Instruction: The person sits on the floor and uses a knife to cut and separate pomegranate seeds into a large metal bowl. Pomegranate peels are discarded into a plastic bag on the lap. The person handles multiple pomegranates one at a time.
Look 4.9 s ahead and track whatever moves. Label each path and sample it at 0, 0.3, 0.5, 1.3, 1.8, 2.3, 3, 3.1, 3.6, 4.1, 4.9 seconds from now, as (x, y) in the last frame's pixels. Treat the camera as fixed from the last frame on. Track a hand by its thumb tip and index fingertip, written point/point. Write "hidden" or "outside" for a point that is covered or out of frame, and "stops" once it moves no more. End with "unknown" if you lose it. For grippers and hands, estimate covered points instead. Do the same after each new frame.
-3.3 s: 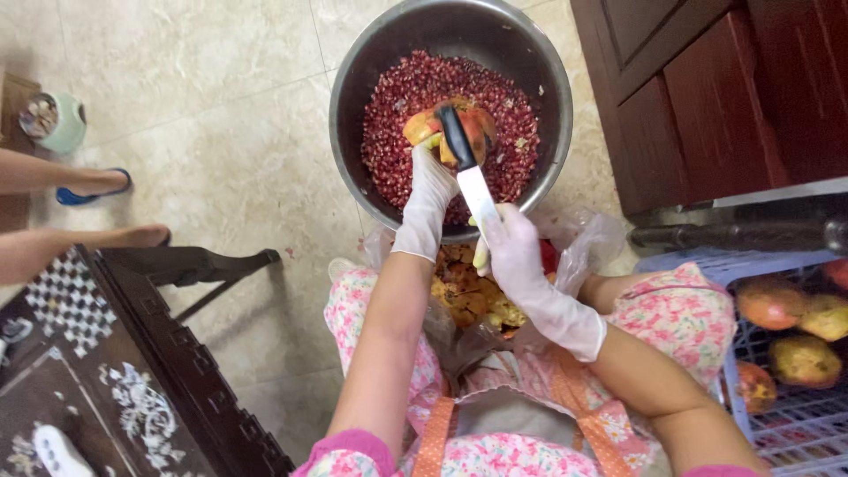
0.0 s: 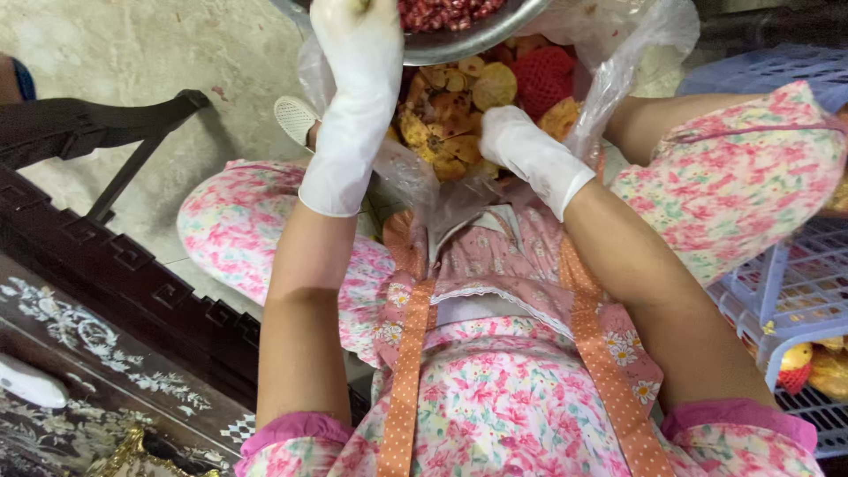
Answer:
right hand: (481, 141)/(492, 146) (513, 153)/(521, 151) (516, 148)/(522, 144) (518, 146)/(520, 144) (522, 143)/(521, 142) (520, 143)/(527, 146) (494, 130)/(509, 127) (495, 91)/(515, 89) outside (492, 28)/(488, 29) (508, 12)/(497, 35)

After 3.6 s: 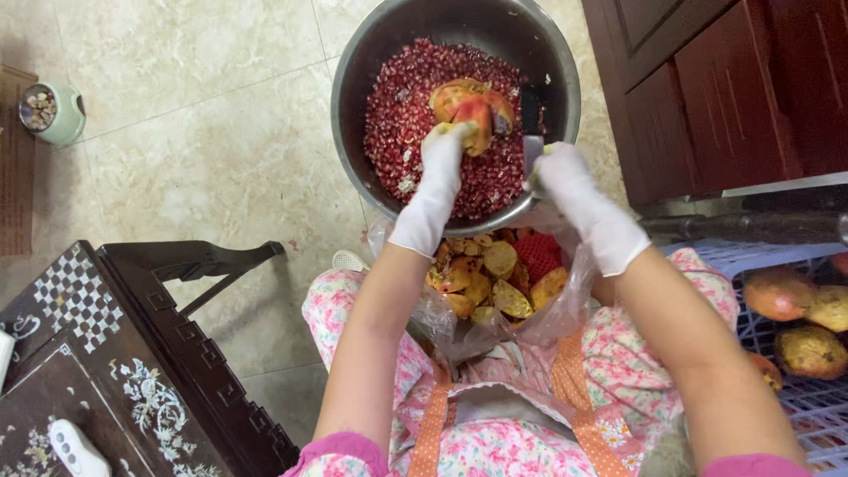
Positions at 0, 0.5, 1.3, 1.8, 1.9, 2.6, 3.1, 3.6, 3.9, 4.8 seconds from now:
black-handled kitchen knife: (533, 138) (505, 115) (508, 140) (506, 114) (500, 133) (475, 160) (468, 171) (482, 159) (487, 144) (488, 140)
split yellow-red pomegranate: (470, 114) (454, 129) (456, 120) (444, 120) (447, 117) (449, 118) (449, 117) (452, 117) (451, 101) (450, 104)
left hand: (472, 125)/(467, 126) (444, 149)/(449, 136) (467, 135)/(438, 101) (427, 113)/(447, 103) (430, 115)/(449, 102) (442, 120)/(460, 109) (441, 115)/(457, 103) (450, 133)/(463, 116) (452, 128)/(457, 109) (461, 131)/(469, 130)
right hand: (539, 158)/(541, 155) (506, 162)/(504, 165) (515, 161)/(509, 172) (504, 171)/(501, 157) (497, 178)/(491, 170) (486, 191)/(485, 188) (481, 198)/(479, 194) (495, 197)/(492, 195) (489, 194)/(487, 193) (499, 176)/(491, 179)

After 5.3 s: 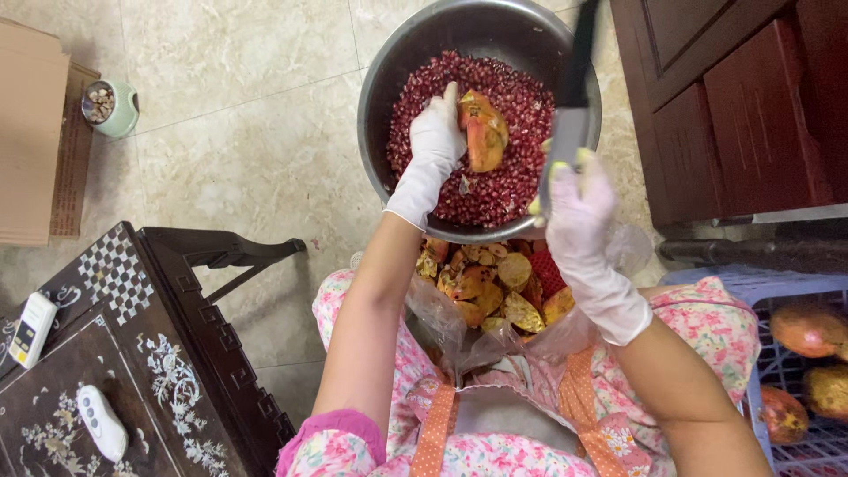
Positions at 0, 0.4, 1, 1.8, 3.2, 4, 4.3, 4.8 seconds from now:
black-handled kitchen knife: (571, 109) (572, 117) (587, 111) (532, 182) (524, 178) (524, 165) stops
split yellow-red pomegranate: (480, 130) (467, 119) (450, 150) (454, 152) (460, 157) (492, 169) (492, 175) (491, 178)
left hand: (466, 127)/(452, 82) (450, 114)/(441, 67) (456, 154)/(475, 154) (464, 159)/(473, 148) (440, 152)/(455, 151) (493, 190)/(487, 150) (489, 189)/(487, 157) (486, 189)/(485, 156)
right hand: (557, 171)/(550, 165) (519, 182)/(512, 187) (546, 166)/(549, 153) (531, 183)/(545, 165) (478, 212)/(475, 192) (501, 188)/(498, 164) (496, 191)/(494, 170) (495, 187)/(490, 177)

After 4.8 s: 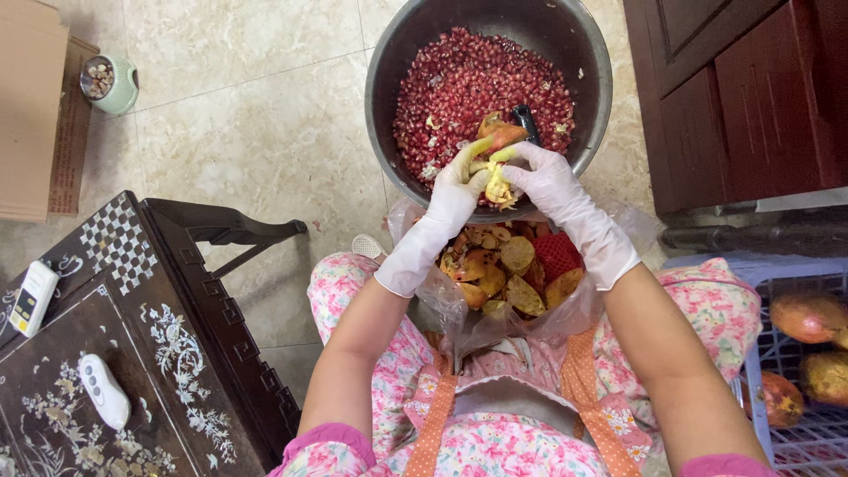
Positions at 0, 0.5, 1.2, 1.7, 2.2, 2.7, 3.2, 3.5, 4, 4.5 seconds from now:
black-handled kitchen knife: (533, 146) (535, 144) (532, 142) (532, 141) (536, 161) (522, 123) (526, 143) (525, 131) (530, 143) (531, 148)
split yellow-red pomegranate: (497, 160) (502, 161) (499, 160) (500, 161) (476, 141) (492, 175) (492, 198) (504, 195) (499, 219) (499, 249)
left hand: (491, 172)/(491, 138) (506, 188)/(505, 149) (496, 180)/(495, 151) (493, 174)/(494, 153) (470, 164)/(469, 116) (447, 197)/(483, 136) (486, 165)/(489, 157) (486, 172)/(483, 149) (505, 191)/(500, 170) (508, 231)/(504, 208)
right hand: (500, 170)/(496, 159) (505, 163)/(507, 164) (505, 166)/(504, 162) (505, 165)/(503, 159) (527, 147)/(538, 122) (532, 137)/(519, 120) (524, 148)/(505, 149) (539, 136)/(530, 133) (496, 170)/(495, 156) (525, 150)/(532, 115)

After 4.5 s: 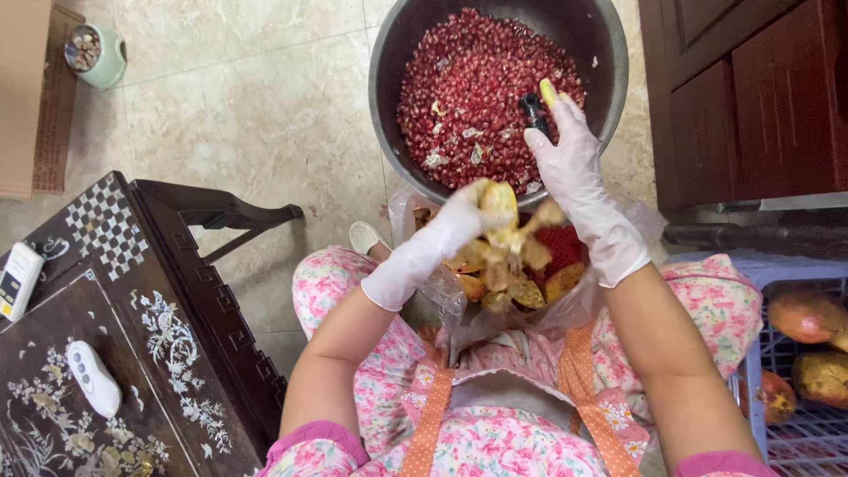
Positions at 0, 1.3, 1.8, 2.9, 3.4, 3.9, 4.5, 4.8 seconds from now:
black-handled kitchen knife: (542, 133) (541, 132) (538, 143) (559, 121) (572, 112) (581, 109) (588, 103) (588, 104)
left hand: (514, 218)/(510, 194) (481, 127)/(483, 125) (471, 135)/(474, 119) (422, 98)/(427, 90) (426, 93)/(434, 94) (429, 96)/(437, 88) (470, 105)/(478, 90) (476, 116)/(478, 109)
right hand: (535, 133)/(544, 97) (519, 149)/(520, 118) (533, 148)/(522, 130) (552, 115)/(558, 107) (569, 105)/(571, 110) (578, 101)/(578, 107) (584, 95)/(583, 101) (584, 94)/(584, 103)

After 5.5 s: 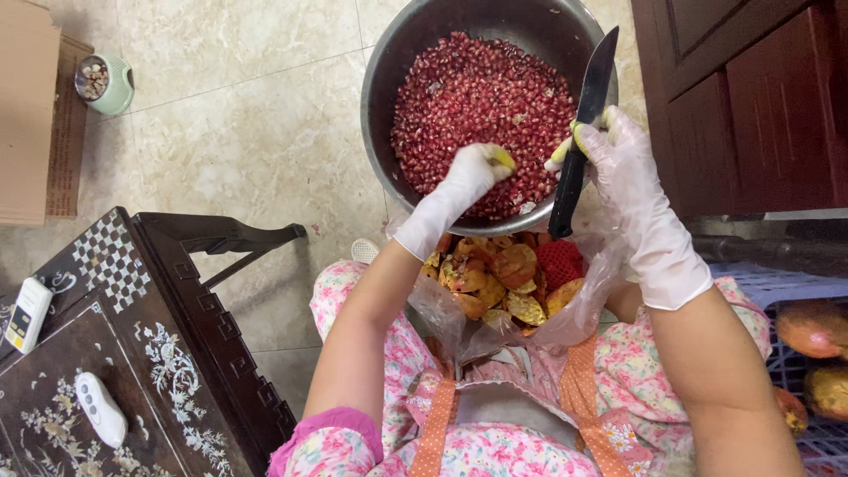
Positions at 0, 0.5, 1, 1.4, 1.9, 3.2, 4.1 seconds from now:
black-handled kitchen knife: (582, 136) (627, 123) (640, 121) (640, 126) (644, 120) (644, 138) (545, 222)
left hand: (502, 163)/(509, 154) (493, 151)/(492, 142) (495, 145)/(502, 140) (522, 204)/(530, 202) (515, 171)/(523, 163) (511, 258)/(516, 240) (506, 193)/(546, 168)
right hand: (583, 125)/(578, 129) (631, 102)/(613, 108) (644, 98)/(627, 107) (647, 96)/(632, 102) (649, 93)/(632, 100) (638, 109)/(627, 111) (537, 200)/(539, 203)

